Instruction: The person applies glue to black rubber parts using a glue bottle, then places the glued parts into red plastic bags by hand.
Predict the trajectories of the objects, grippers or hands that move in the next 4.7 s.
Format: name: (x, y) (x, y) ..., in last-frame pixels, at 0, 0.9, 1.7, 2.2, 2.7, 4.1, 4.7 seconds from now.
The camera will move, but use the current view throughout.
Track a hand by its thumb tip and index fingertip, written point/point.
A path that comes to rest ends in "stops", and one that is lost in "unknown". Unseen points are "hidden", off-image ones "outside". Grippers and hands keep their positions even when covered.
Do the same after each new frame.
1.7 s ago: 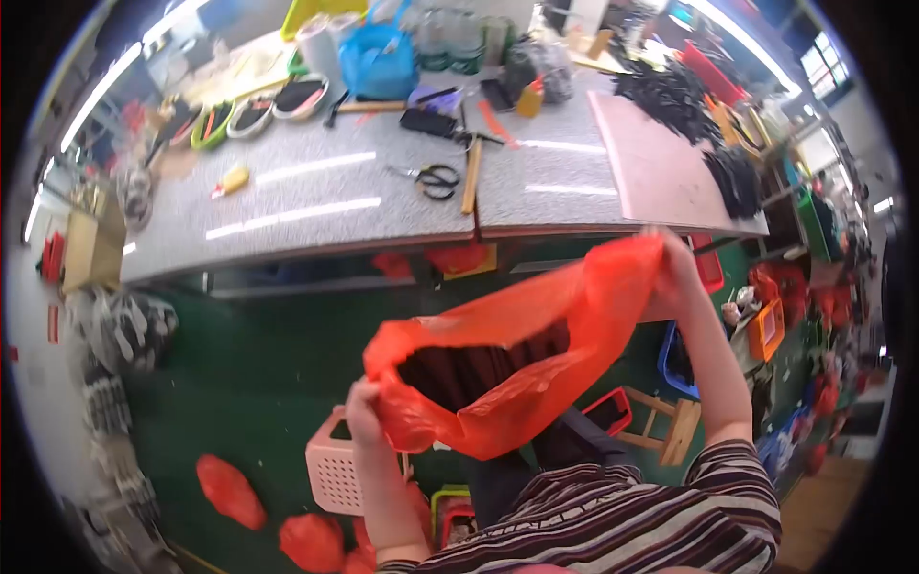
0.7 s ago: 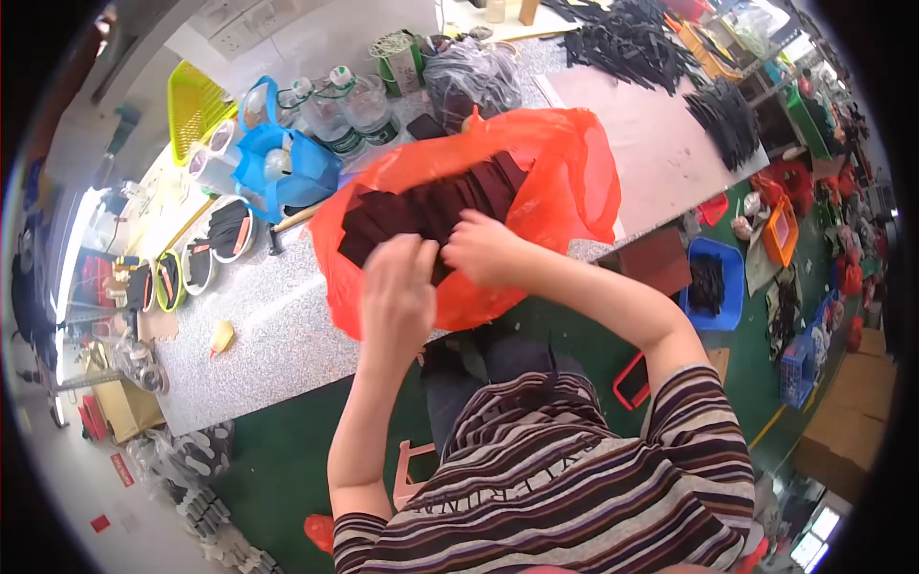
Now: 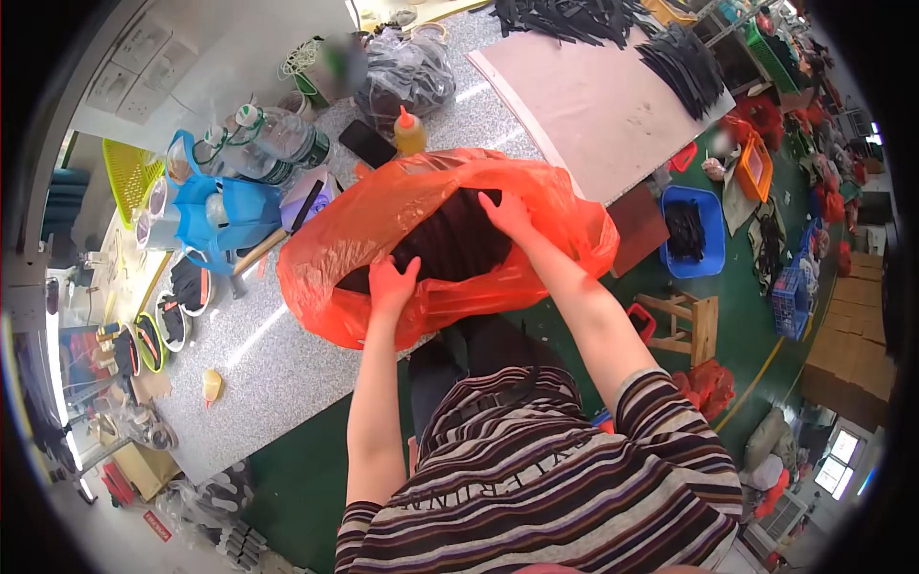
red plastic bag: (445, 247) (444, 238) (385, 260) (361, 284) stops
stack of black rubber parts: hidden (453, 247) (206, 438) (265, 406) (252, 390) hidden (248, 398)
left hand: (418, 260)/(390, 255) (440, 230)/(420, 217) (248, 468)/(222, 444) (276, 433)/(257, 416) (209, 412)/(201, 403) (189, 391)/(186, 374) (178, 393)/(182, 378)
right hand: (479, 196)/(502, 182) (506, 183)/(490, 180) (281, 448)/(218, 377) (284, 431)/(272, 410) (255, 397)/(266, 363) unknown

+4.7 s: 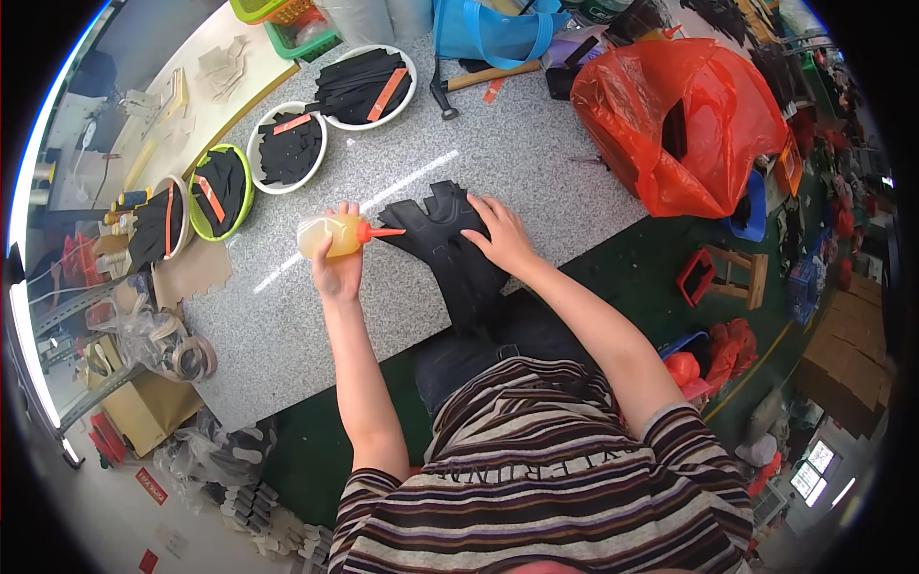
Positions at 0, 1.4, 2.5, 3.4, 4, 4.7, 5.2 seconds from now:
glue bottle with red nozzle: (337, 235) (340, 218) (420, 308) (397, 203) (447, 289) (322, 277) (342, 219)
left hand: (326, 232)/(332, 209) (345, 210)/(334, 205) (435, 310)/(423, 298) (421, 197)/(406, 185) (453, 288)/(444, 275) (317, 269)/(313, 252) (350, 209)/(335, 204)
right hand: (468, 232)/(474, 197) (465, 224)/(471, 192) (465, 224)/(472, 193) (479, 215)/(478, 192) (480, 214)/(482, 195) (420, 95)/(431, 74) (469, 223)/(474, 190)

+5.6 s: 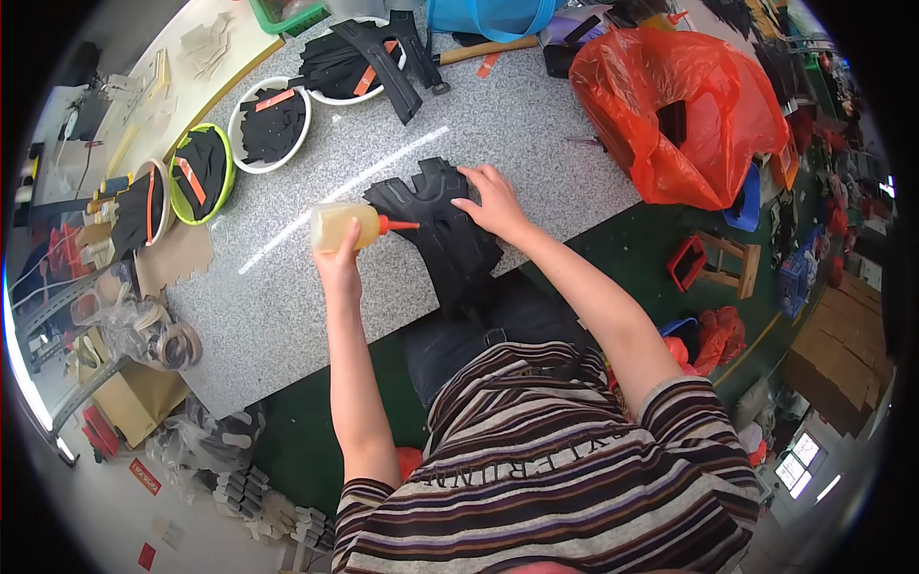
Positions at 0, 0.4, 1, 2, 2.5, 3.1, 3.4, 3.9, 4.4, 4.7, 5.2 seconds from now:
glue bottle with red nozzle: (349, 227) (372, 249) (388, 174) (436, 266) (285, 306) (327, 203) (340, 211) (368, 247) (382, 271) (400, 171) (405, 225)
left hand: (356, 223)/(342, 211) (384, 248)/(370, 239) (402, 171)/(384, 159) (444, 267)/(431, 244) (276, 310)/(279, 281) (334, 195)/(320, 188) (349, 207)/(335, 199) (382, 246)/(367, 236) (389, 269)/(374, 250) (419, 172)/(399, 158) (420, 224)/(405, 211)
right hand: (458, 201)/(462, 168) (458, 202)/(462, 170) (465, 190)/(466, 171) (466, 187)/(470, 172) (331, 61)/(339, 51) (459, 207)/(469, 172) (459, 209)/(467, 179) stops

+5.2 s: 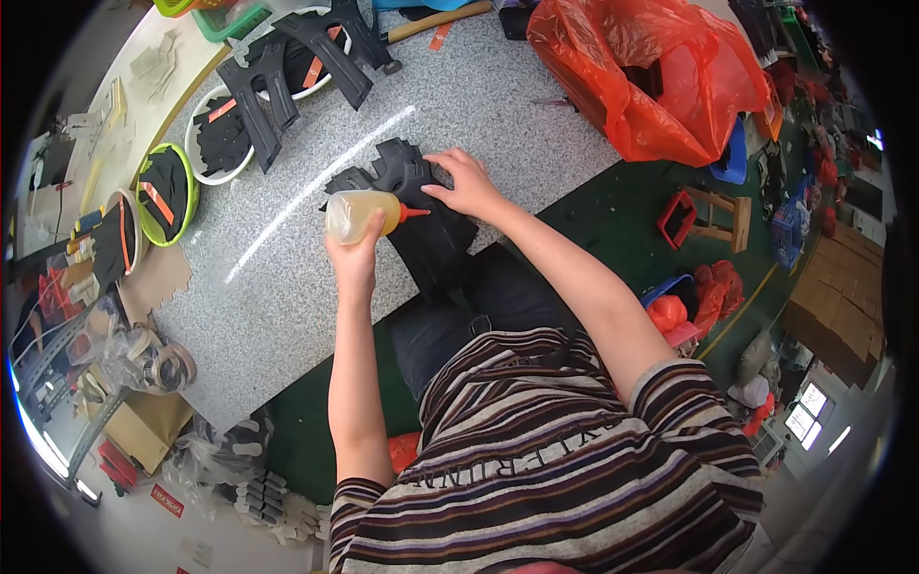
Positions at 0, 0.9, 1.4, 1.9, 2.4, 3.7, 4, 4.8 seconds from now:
stack of black rubber parts: (421, 215) (375, 225) (392, 216) (402, 214) (414, 215) (425, 219) (426, 216) (361, 261)
glue bottle with red nozzle: (365, 215) (246, 337) (279, 238) (289, 208) (328, 227) (339, 186) (373, 202) (219, 392)
black H-shaped rubber part: hidden (214, 157) (209, 131) stops
left hand: (380, 212)/(363, 200) (236, 346)/(237, 316) (283, 231)/(269, 225) (296, 198)/(284, 196) (340, 221)/(325, 215) (347, 179)/(332, 170) (388, 198)/(371, 190) (212, 408)/(207, 373)
right hand: (426, 189)/(427, 158) (204, 122)/(217, 96) (401, 174)/(392, 144) (408, 173)/(401, 137) (407, 174)/(403, 138) (415, 171)/(405, 142) (414, 171)/(405, 144) (141, 185)/(149, 153)

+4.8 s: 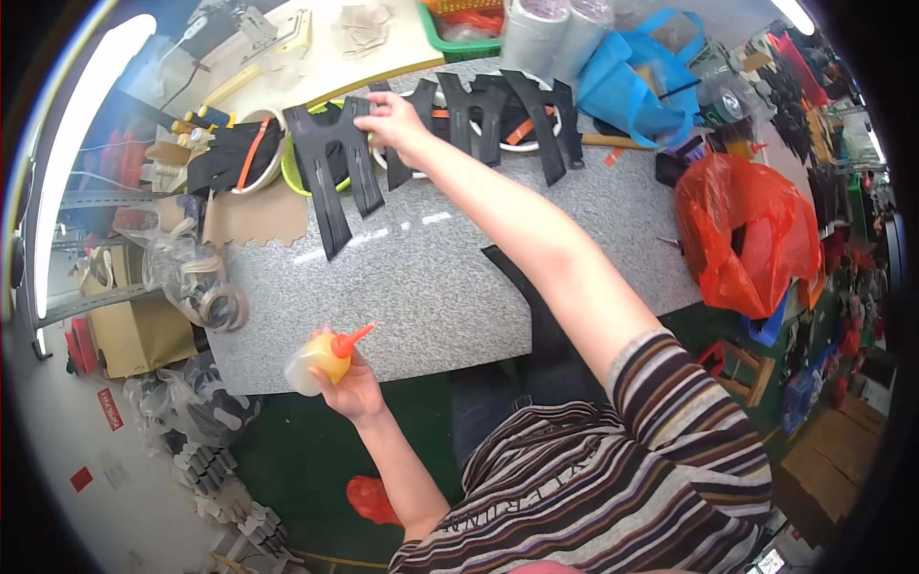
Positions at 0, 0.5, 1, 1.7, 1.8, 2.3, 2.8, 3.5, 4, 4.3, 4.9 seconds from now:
stack of black rubber parts: (537, 309) (550, 285) (567, 285) (572, 289) (573, 288) (586, 291) (593, 291) (579, 286) (512, 327) (512, 327) (565, 289)
glue bottle with red nozzle: (322, 360) (440, 276) (467, 226) (512, 284) (520, 304) (531, 225) (531, 231) (527, 317) (331, 374) (337, 363) (469, 233)
black H-shaped rubber part: (332, 155) (328, 133) stops
black H-shaped rubber part: hidden hidden hidden hidden hidden hidden hidden hidden (292, 191) (253, 158) (253, 158)
left hand: (310, 372)/(312, 336) (445, 273)/(432, 255) (480, 223)/(463, 212) (523, 287)/(512, 277) (532, 308)/(522, 297) (545, 226)/(526, 209) (546, 233)/(529, 218) (535, 319)/(524, 296) (318, 382)/(326, 352) (324, 366)/(331, 341) (482, 228)/(465, 218)
right hand: (354, 123)/(367, 101) (551, 250)/(559, 221) (567, 259)/(578, 231) (566, 259)/(576, 232) (566, 259)/(576, 232) (571, 268)/(581, 234) (575, 256)/(580, 230) (575, 252)/(579, 237) (310, 162)/(317, 144) (307, 134)/(315, 117) (568, 260)/(579, 235)

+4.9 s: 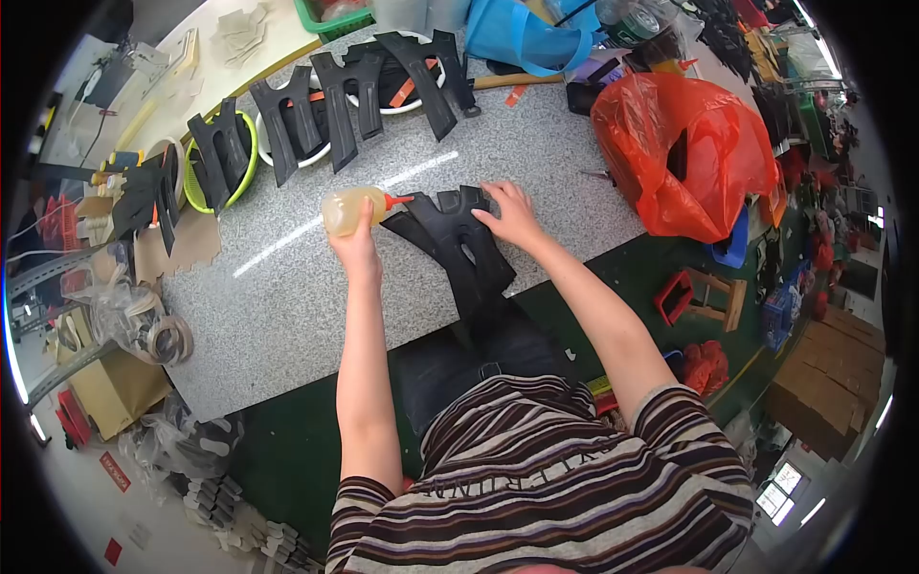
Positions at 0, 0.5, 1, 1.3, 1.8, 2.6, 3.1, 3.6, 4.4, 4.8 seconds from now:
glue bottle with red nozzle: (356, 210) (375, 233) (421, 276) (427, 286) (425, 179) (465, 270) (262, 424) (255, 418) (365, 206) (380, 230)
black H-shaped rubber part: hidden hidden hidden hidden hidden hidden (304, 312) (186, 283) stops
left hand: (366, 201)/(351, 196) (383, 227)/(370, 217) (435, 278)/(419, 264) (433, 285)/(419, 265) (441, 176)/(422, 166) (478, 275)/(464, 260) (256, 438)/(251, 403) (247, 426)/(251, 400) (376, 200)/(359, 193) (393, 226)/(379, 215)
right hand: (477, 214)/(485, 184) (477, 214)/(485, 185) (477, 214)/(484, 186) (477, 214)/(484, 184) (482, 221)/(488, 187) (481, 206)/(480, 187) (299, 288)/(295, 270) (240, 294)/(239, 280) (474, 225)/(485, 196) (475, 225)/(486, 195)

